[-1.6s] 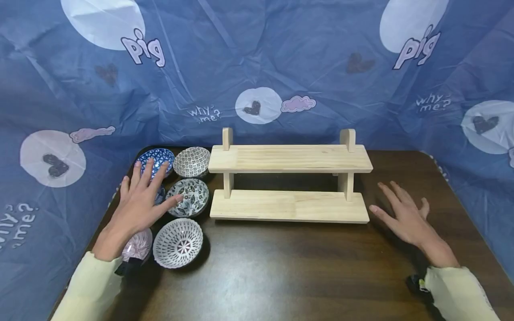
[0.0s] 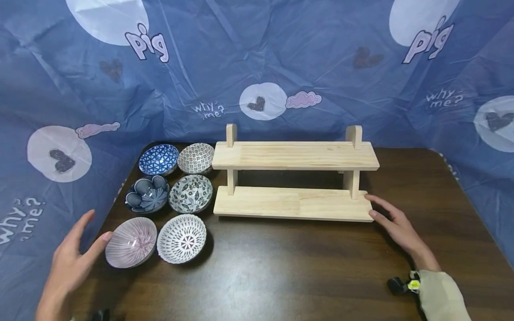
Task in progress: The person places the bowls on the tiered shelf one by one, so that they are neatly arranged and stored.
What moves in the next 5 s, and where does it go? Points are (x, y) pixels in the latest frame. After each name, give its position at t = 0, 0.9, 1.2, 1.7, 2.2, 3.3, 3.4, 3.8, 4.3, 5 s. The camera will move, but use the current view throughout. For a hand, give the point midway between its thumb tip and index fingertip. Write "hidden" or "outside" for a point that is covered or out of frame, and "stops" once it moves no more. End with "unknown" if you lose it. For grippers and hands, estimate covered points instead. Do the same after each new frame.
pink striped bowl: (131, 243) (131, 243) (131, 242) (131, 243) (131, 242) (127, 236) (125, 234) (129, 224) (145, 207) (170, 193)
left hand: (106, 218) (114, 238) (120, 240) (118, 242) (119, 240) (112, 236) (110, 234) (114, 223) (129, 207) (151, 191)

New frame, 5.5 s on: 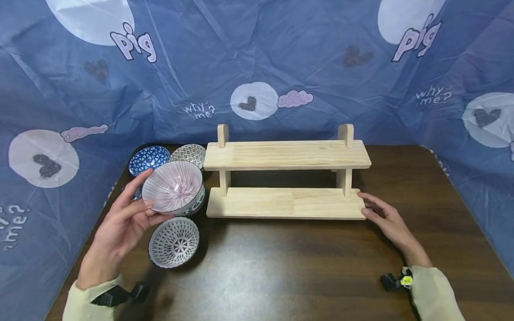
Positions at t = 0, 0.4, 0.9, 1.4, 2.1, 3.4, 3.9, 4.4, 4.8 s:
pink striped bowl: (173, 188) (188, 178) (205, 167) (224, 158) (246, 149) (287, 142) (303, 140) (317, 139) (326, 140)
left hand: (156, 184) (171, 175) (189, 164) (207, 155) (226, 146) (266, 138) (281, 137) (295, 136) (304, 137)

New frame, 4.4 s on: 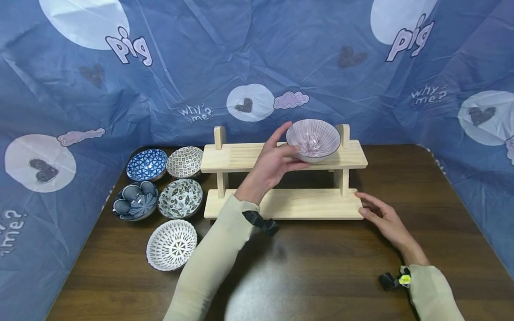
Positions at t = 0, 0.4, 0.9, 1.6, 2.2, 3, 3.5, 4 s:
pink striped bowl: (313, 140) (322, 140) (328, 140) stops
left hand: (291, 137) (300, 137) (305, 137) (306, 136) (296, 139) (265, 153) (241, 168) (212, 182)

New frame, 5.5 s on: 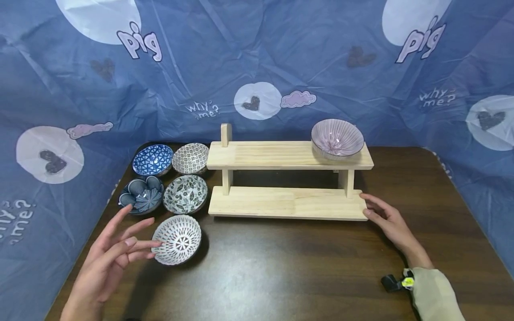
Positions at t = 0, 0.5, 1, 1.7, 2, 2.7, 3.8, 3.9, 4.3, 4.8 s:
white bowl with black dashes: (177, 240) (177, 240) (177, 240) (176, 239) (176, 239) (176, 239) (176, 229) (177, 227) (181, 216) (188, 203)
left hand: (136, 220) (133, 227) (146, 231) (163, 230) (163, 231) (164, 232) (161, 224) (161, 222) (164, 211) (172, 199)

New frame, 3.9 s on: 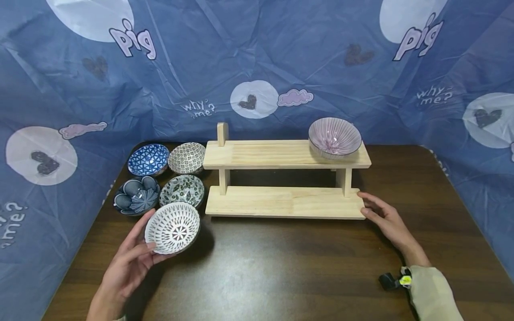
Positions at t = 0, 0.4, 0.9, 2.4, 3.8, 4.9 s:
white bowl with black dashes: (173, 228) (177, 217) (184, 205) (221, 163) (266, 144) (281, 139)
left hand: (157, 223) (160, 212) (168, 200) (202, 160) (247, 142) (261, 138)

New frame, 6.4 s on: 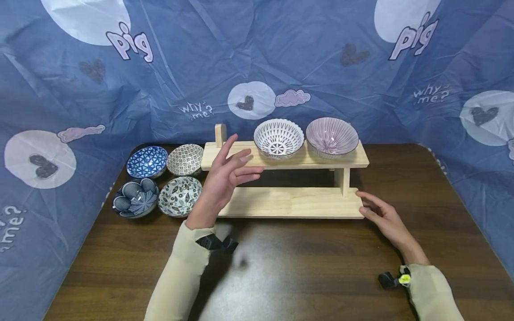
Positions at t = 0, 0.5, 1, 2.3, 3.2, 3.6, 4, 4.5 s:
left hand: (238, 147) (223, 159) (205, 169) (129, 198) (101, 210) (111, 206) (122, 202) (127, 198)

